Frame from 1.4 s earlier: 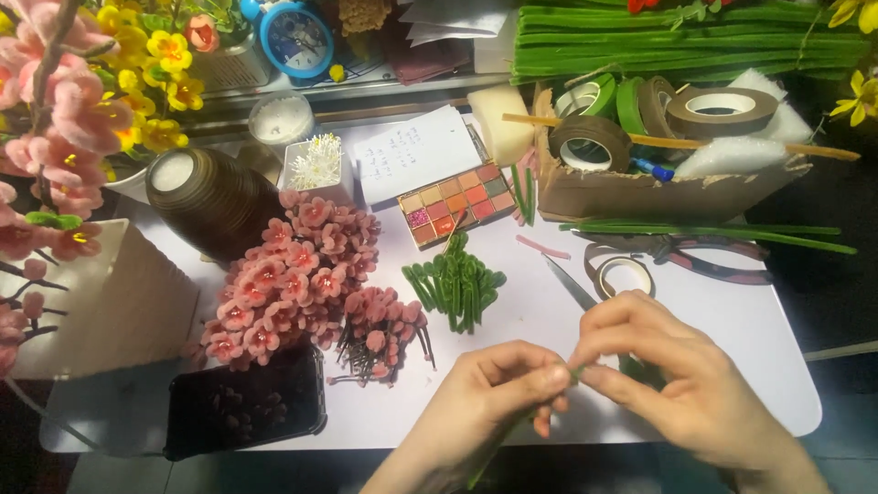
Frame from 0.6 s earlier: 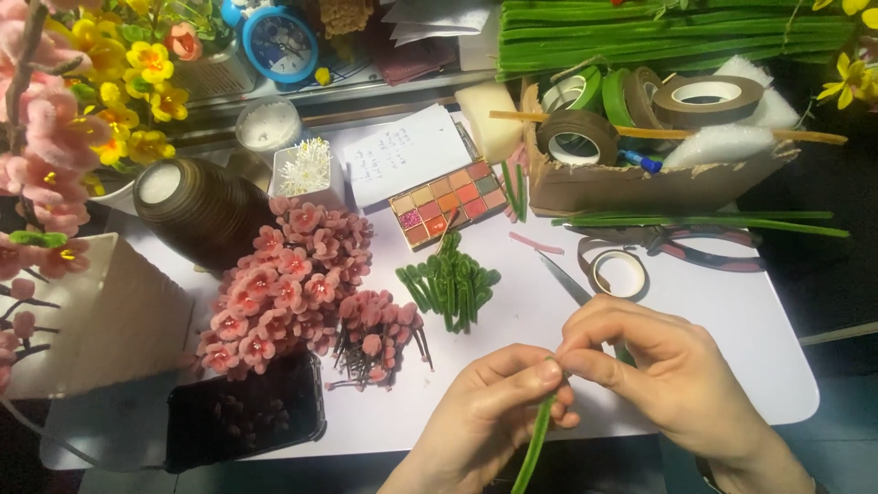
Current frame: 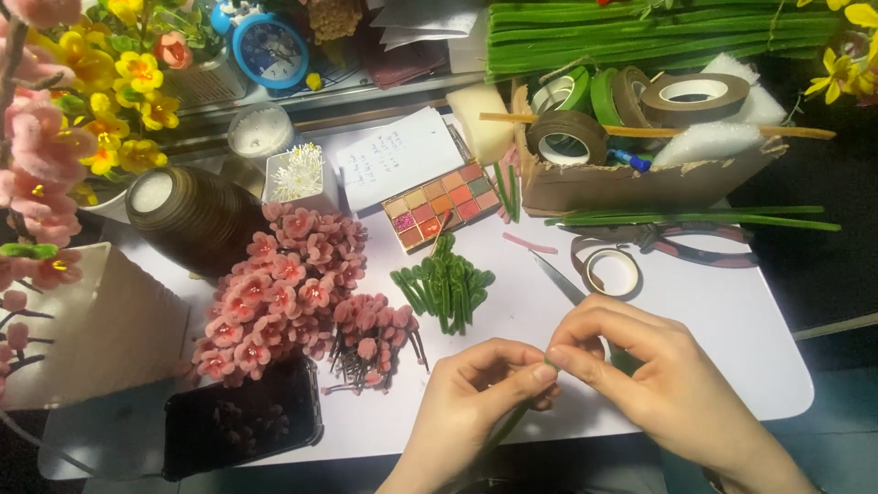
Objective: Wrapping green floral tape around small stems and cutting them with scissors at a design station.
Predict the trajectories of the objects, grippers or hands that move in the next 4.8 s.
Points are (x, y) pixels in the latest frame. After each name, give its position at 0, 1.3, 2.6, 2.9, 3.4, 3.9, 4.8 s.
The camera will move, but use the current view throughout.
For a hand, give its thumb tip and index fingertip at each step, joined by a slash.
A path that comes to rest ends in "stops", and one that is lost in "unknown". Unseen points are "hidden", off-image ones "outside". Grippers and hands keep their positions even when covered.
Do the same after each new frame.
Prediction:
green pipe cleaner stem: (516, 414) (572, 381) (577, 414) (572, 372) (591, 365) (585, 390) (537, 375)
left hand: (548, 374)/(550, 371) (566, 382)/(582, 389) (574, 398)/(570, 397) (574, 366)/(566, 372) (585, 366)/(583, 372) (587, 381)/(606, 397) (571, 368)/(557, 378)
right hand: (557, 353)/(562, 368) (577, 351)/(584, 377) (594, 380)/(600, 397) (592, 374)/(585, 373) (607, 367)/(604, 352) (600, 367)/(594, 367) (577, 363)/(586, 361)

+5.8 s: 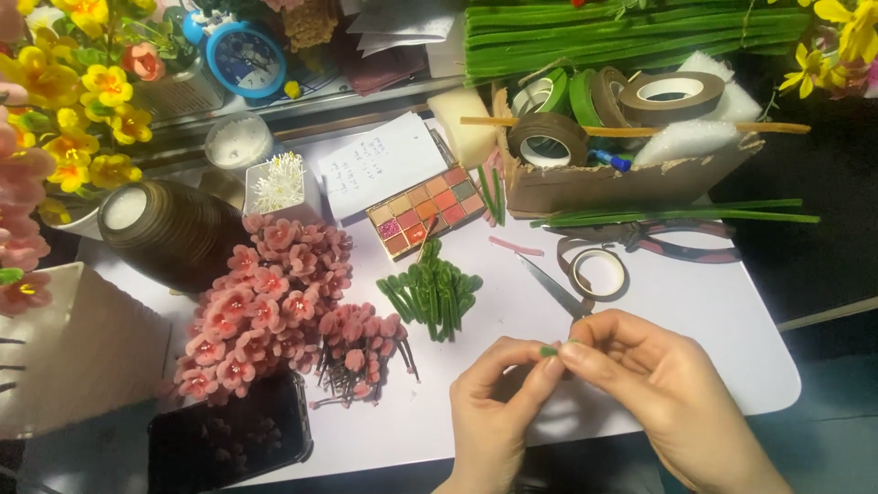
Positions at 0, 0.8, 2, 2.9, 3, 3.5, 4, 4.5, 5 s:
green pipe cleaner stem: (547, 353) (567, 424) (587, 425) (576, 380) (580, 377) (552, 364) (545, 346) (549, 363) (563, 405)
left hand: (558, 362)/(556, 358) (562, 368)/(558, 364) (560, 380)/(549, 380) (565, 377)/(559, 366) (566, 375)/(549, 358) (555, 379)/(552, 370) (537, 359)/(537, 355) (552, 378)/(555, 371) (560, 405)/(563, 413)
right hand: (573, 353)/(570, 354) (562, 408)/(558, 399) (576, 393)/(566, 381) (602, 392)/(597, 377) (580, 389)/(579, 372) (570, 377)/(573, 375) (578, 345)/(558, 350) (572, 359)/(565, 369) (563, 381)/(569, 405)

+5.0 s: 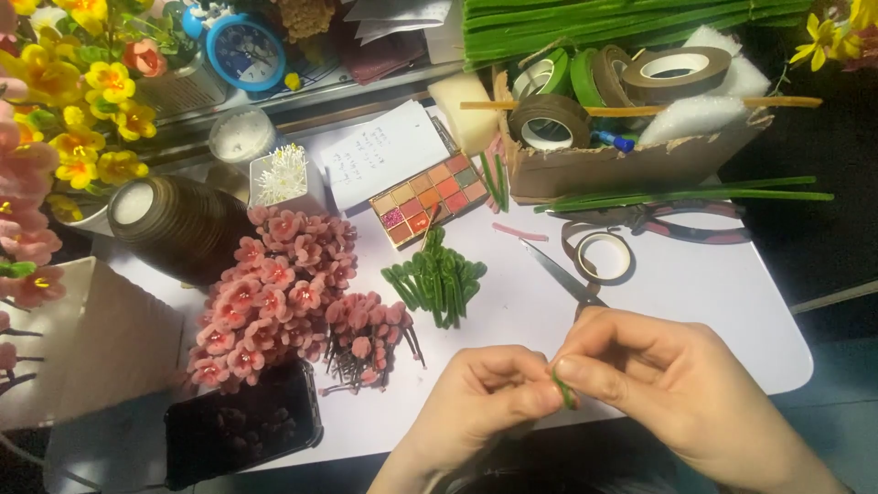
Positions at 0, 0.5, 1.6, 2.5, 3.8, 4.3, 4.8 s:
green pipe cleaner stem: (565, 392) (555, 382) (555, 368) (551, 355) (578, 389) (575, 373) (577, 383)
left hand: (562, 392)/(566, 401) (546, 372)/(586, 402) (541, 372)/(557, 375) (557, 379)/(557, 372) (568, 397)/(582, 423) (566, 394)/(575, 391) (575, 384)/(574, 374)
right hand: (565, 369)/(572, 392) (568, 365)/(567, 380) (570, 352)/(564, 372) (584, 337)/(550, 353) (578, 391)/(571, 391) (597, 379)/(576, 366) (581, 385)/(578, 376)

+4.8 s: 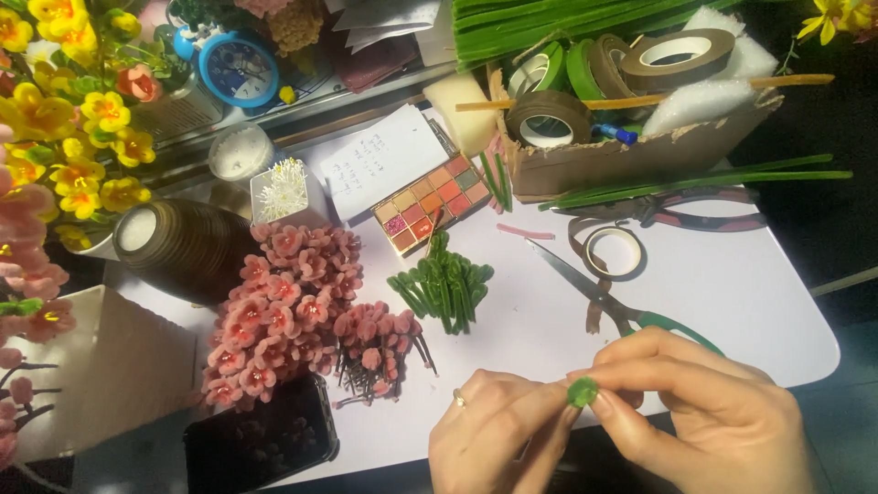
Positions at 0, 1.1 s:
left hand: (579, 396)/(576, 386) (567, 394)/(582, 405)
right hand: (586, 394)/(583, 386) (578, 379)/(579, 389)

